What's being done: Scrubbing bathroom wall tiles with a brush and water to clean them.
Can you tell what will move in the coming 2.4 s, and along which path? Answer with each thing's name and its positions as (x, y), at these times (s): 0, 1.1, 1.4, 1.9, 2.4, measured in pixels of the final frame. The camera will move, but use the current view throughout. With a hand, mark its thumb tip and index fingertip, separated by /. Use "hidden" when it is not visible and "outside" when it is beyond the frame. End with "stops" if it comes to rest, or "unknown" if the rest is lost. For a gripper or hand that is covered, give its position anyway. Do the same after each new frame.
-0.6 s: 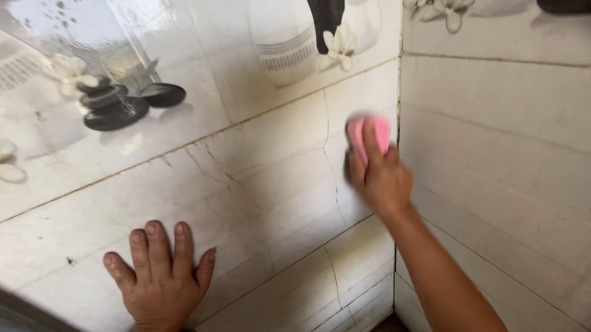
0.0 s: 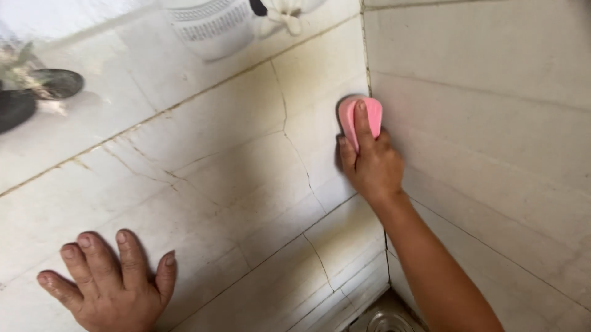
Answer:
pink scrub brush: (360, 120) (203, 154) (157, 39) outside outside
left hand: (168, 261)/(123, 231) (166, 281)/(133, 252) (155, 281)/(124, 252) (156, 308)/(81, 250) (147, 324)/(92, 252)
right hand: (342, 151)/(359, 117) (202, 169)/(213, 147) (152, 94)/(136, 30) (127, 70)/outside (110, 29)/outside

